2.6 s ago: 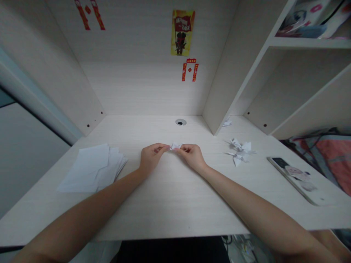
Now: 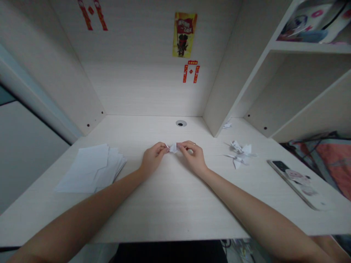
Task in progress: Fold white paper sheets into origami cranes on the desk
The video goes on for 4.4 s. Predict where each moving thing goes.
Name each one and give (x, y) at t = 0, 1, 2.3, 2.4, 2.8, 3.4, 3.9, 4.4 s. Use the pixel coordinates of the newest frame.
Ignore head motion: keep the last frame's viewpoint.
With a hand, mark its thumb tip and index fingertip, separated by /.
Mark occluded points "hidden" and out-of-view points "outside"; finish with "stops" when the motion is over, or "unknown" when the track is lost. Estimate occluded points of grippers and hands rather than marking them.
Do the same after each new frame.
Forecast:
left hand: (168, 149)/(169, 151) (172, 153)/(173, 152) (173, 157)/(173, 158) (174, 157)/(173, 158) (173, 157)/(173, 157) (173, 154)/(172, 156) (173, 154)/(171, 158) (173, 153)/(169, 160)
right hand: (179, 146)/(176, 147) (179, 147)/(176, 147) (180, 145)/(179, 150) (181, 144)/(179, 150) (180, 144)/(181, 151) (178, 147)/(180, 155) (179, 146)/(180, 154) (182, 142)/(182, 152)

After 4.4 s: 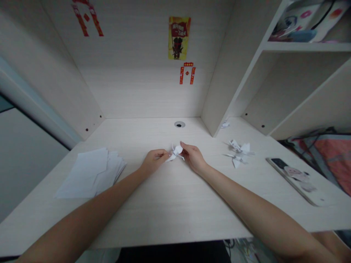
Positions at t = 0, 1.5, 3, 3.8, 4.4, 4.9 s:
white origami crane: (176, 152) (225, 140) hidden hidden hidden hidden
white square paper sheet: hidden hidden hidden (93, 178) (163, 144) (167, 151)
left hand: (171, 155)/(168, 162) (170, 152)/(171, 159) (174, 165)/(179, 158) (99, 179)/(94, 171) (159, 144)/(159, 141) (157, 142)/(164, 145)
right hand: (181, 143)/(180, 153) (234, 140)/(228, 136) (178, 159)/(171, 157) (176, 161)/(170, 158) (175, 160)/(177, 139) (175, 159)/(171, 149)

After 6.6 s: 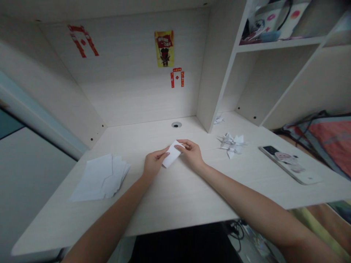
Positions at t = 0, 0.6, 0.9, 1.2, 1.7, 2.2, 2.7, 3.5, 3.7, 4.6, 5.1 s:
left hand: (169, 153)/(169, 147) (168, 153)/(168, 147) (168, 153)/(169, 147) (168, 152)/(168, 146) (167, 151)/(166, 145) (167, 150)/(168, 148) (170, 153)/(170, 152) (165, 149)/(165, 150) (166, 149)/(166, 151) (174, 154)/(173, 158) (175, 156)/(174, 158)
right hand: (177, 146)/(177, 142) (177, 145)/(177, 142) (177, 145)/(177, 142) (177, 146)/(178, 139) (172, 150)/(174, 154) (171, 155)/(172, 157) (175, 148)/(174, 152) (172, 152)/(171, 155) (172, 150)/(174, 155) (175, 150)/(173, 152) (175, 150)/(173, 150)

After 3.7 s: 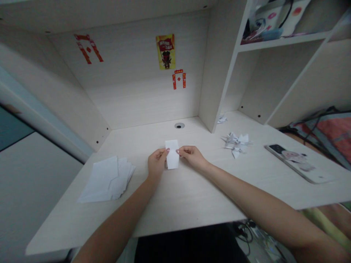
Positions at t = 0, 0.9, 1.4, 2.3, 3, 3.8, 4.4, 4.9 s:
white square paper sheet: (172, 154) (173, 154) (174, 154) (179, 159) (175, 156) (172, 160) (168, 161) (167, 160)
left hand: (170, 150)/(170, 152) (178, 155)/(178, 159) (179, 157)/(178, 159) (183, 163)/(181, 166) (177, 155)/(178, 157) (172, 151)/(172, 149) (167, 148)/(168, 150) (166, 149)/(168, 150)
right hand: (177, 151)/(178, 156) (179, 151)/(177, 152) (179, 150)/(177, 151) (184, 143)/(183, 143) (180, 147)/(178, 150) (175, 156)/(174, 162) (172, 159)/(177, 167) (172, 163)/(178, 169)

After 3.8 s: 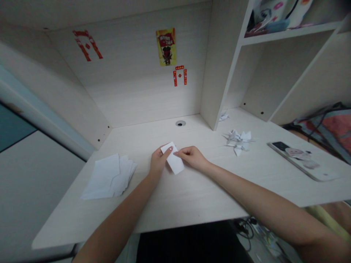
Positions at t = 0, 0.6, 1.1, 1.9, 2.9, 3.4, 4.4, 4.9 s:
white square paper sheet: (173, 158) (169, 158) (169, 158) (168, 158) (166, 153) (169, 152) (171, 145) (172, 146)
left hand: (173, 149)/(173, 147) (168, 146)/(169, 147) (167, 146)/(169, 148) (166, 146)/(167, 147) (160, 144)/(161, 145) (165, 145)/(167, 142) (175, 151)/(174, 145) (176, 151)/(175, 146)
right hand: (176, 154)/(176, 160) (173, 157)/(178, 165) (173, 161)/(180, 166) (173, 161)/(181, 166) (176, 154)/(179, 156) (172, 165)/(171, 150) (178, 154)/(174, 152) (177, 155)/(177, 154)

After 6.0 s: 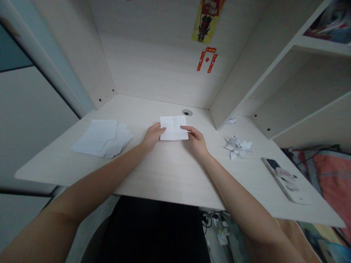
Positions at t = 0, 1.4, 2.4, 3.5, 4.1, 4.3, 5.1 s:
white square paper sheet: (174, 128) (176, 135) (176, 136) (176, 132) (178, 130) stops
left hand: (169, 128)/(170, 124) (174, 133)/(175, 128) (174, 133)/(176, 130) (173, 130)/(173, 128) (177, 137)/(175, 132) (177, 137)/(175, 130) (178, 137)/(178, 138)
right hand: (187, 135)/(182, 128) (183, 133)/(181, 130) (184, 132)/(181, 135) (176, 137)/(177, 144) (181, 134)/(181, 141) stops

